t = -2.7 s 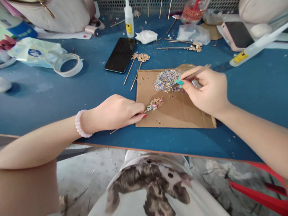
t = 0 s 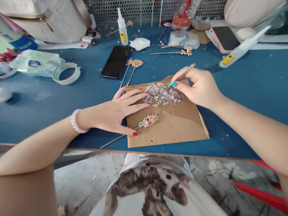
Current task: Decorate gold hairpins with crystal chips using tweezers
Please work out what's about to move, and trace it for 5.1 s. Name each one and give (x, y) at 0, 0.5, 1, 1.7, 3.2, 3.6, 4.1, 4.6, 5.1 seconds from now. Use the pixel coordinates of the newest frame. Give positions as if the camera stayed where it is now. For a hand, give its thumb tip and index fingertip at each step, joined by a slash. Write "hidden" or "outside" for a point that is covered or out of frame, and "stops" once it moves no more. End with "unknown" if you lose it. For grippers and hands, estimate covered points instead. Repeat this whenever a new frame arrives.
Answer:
metal tweezers: (181, 76) (181, 78) (180, 79) (182, 78) (173, 94) (169, 99) stops
left hand: (138, 133)/(150, 104) (137, 133)/(153, 107) (137, 132)/(153, 111) (137, 133)/(154, 110) (136, 135)/(152, 110) (136, 133)/(150, 108) (135, 121)/(126, 120) (127, 134)/(115, 131) (127, 133)/(114, 130)
right hand: (170, 83)/(171, 84) (171, 84)/(171, 85) (171, 85)/(170, 86) (172, 84)/(171, 85) (163, 100)/(163, 103) (161, 104)/(161, 105) stops

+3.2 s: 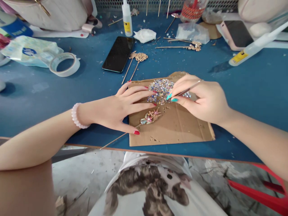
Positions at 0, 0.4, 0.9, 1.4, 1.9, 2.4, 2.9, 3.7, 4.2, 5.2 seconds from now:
metal tweezers: (182, 92) (178, 97) (177, 97) (177, 98) (177, 98) (177, 98) (172, 112) (171, 113) (170, 114) (186, 98)
left hand: (138, 134)/(157, 108) (140, 131)/(155, 106) (139, 119)/(129, 117) (129, 133)/(116, 129) (129, 131)/(116, 128) (130, 130)/(117, 127) (130, 128)/(120, 127) (131, 128)/(119, 128) (132, 127)/(118, 128) (133, 127)/(117, 126)
right hand: (170, 98)/(170, 100) (168, 101)/(168, 103) (168, 102)/(167, 104) (167, 102)/(168, 104) (167, 103)/(166, 105) (168, 102)/(168, 104) (161, 118)/(162, 120) (160, 118)/(161, 121) (160, 119)/(161, 123) (171, 105)/(171, 105)

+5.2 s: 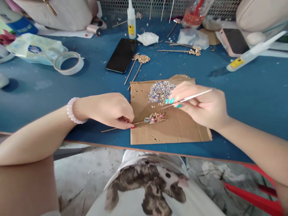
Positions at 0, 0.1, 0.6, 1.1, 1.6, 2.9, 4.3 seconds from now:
gold hairpin decorated with crystals: (154, 119) (154, 118) (155, 119) (159, 107) (144, 61) (147, 71) (147, 71)
metal tweezers: (187, 99) (196, 84) (193, 76) (192, 74) (193, 73) (189, 75) (176, 69)
left hand: (135, 126)/(119, 125) (135, 124)/(119, 124) (134, 126)/(124, 127) (137, 108)/(132, 110) (125, 75)/(125, 78) (127, 77)/(128, 80) (127, 77)/(129, 79)
right hand: (172, 105)/(172, 105) (180, 90)/(180, 90) (182, 77)/(182, 75) (184, 75)/(184, 75) (184, 75)/(183, 75) (180, 77)/(180, 76) (172, 71)/(173, 70)

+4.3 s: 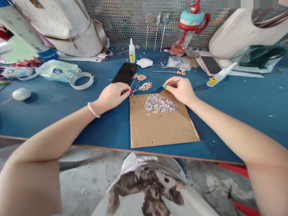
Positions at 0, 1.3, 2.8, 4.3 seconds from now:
gold hairpin decorated with crystals: (144, 87) (155, 115) (157, 127) (158, 126)
metal tweezers: (166, 86) (181, 96) (174, 105) (180, 97)
left hand: (129, 91)/(130, 93) (137, 109)/(137, 114) (140, 120)/(141, 124) (140, 120)/(141, 123)
right hand: (163, 87)/(164, 86) (173, 100)/(173, 100) (167, 107)/(166, 108) (172, 100)/(171, 100)

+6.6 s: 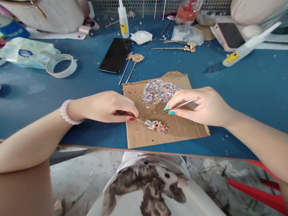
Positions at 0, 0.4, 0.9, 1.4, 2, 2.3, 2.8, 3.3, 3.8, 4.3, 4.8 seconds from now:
gold hairpin decorated with crystals: (155, 126) (155, 126) (155, 126) (154, 126) (154, 126) (154, 123) (152, 114) (152, 111) stops
metal tweezers: (180, 105) (179, 107) (178, 105) (178, 104) (178, 104) (182, 102) (180, 113) stops
left hand: (132, 116)/(135, 121) (132, 116)/(135, 121) (132, 116)/(136, 121) (132, 116)/(135, 121) (132, 116)/(135, 120) (132, 113)/(135, 118) (130, 109)/(129, 114) stops
right hand: (170, 111)/(170, 112) (170, 112)/(168, 113) (169, 109)/(169, 110) (168, 108)/(167, 109) (168, 108)/(168, 109) (171, 107)/(170, 109) (168, 116)/(169, 119) stops

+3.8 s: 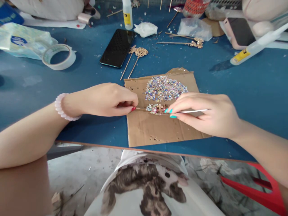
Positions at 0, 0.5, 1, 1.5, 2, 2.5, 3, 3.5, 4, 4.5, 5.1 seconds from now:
metal tweezers: (184, 112) (184, 112) (185, 112) (185, 111) (185, 110) (185, 95) (185, 86) (184, 85) (177, 88) (184, 82) (182, 85)
right hand: (173, 113)/(172, 117) (172, 114)/(171, 117) (173, 113)/(173, 117) (172, 112)/(172, 116) (173, 112)/(173, 114) (176, 97)/(173, 98) (174, 90)/(171, 88) (174, 88)/(172, 87) (168, 90)/(165, 88) (174, 85)/(172, 85) (172, 88)/(169, 87)

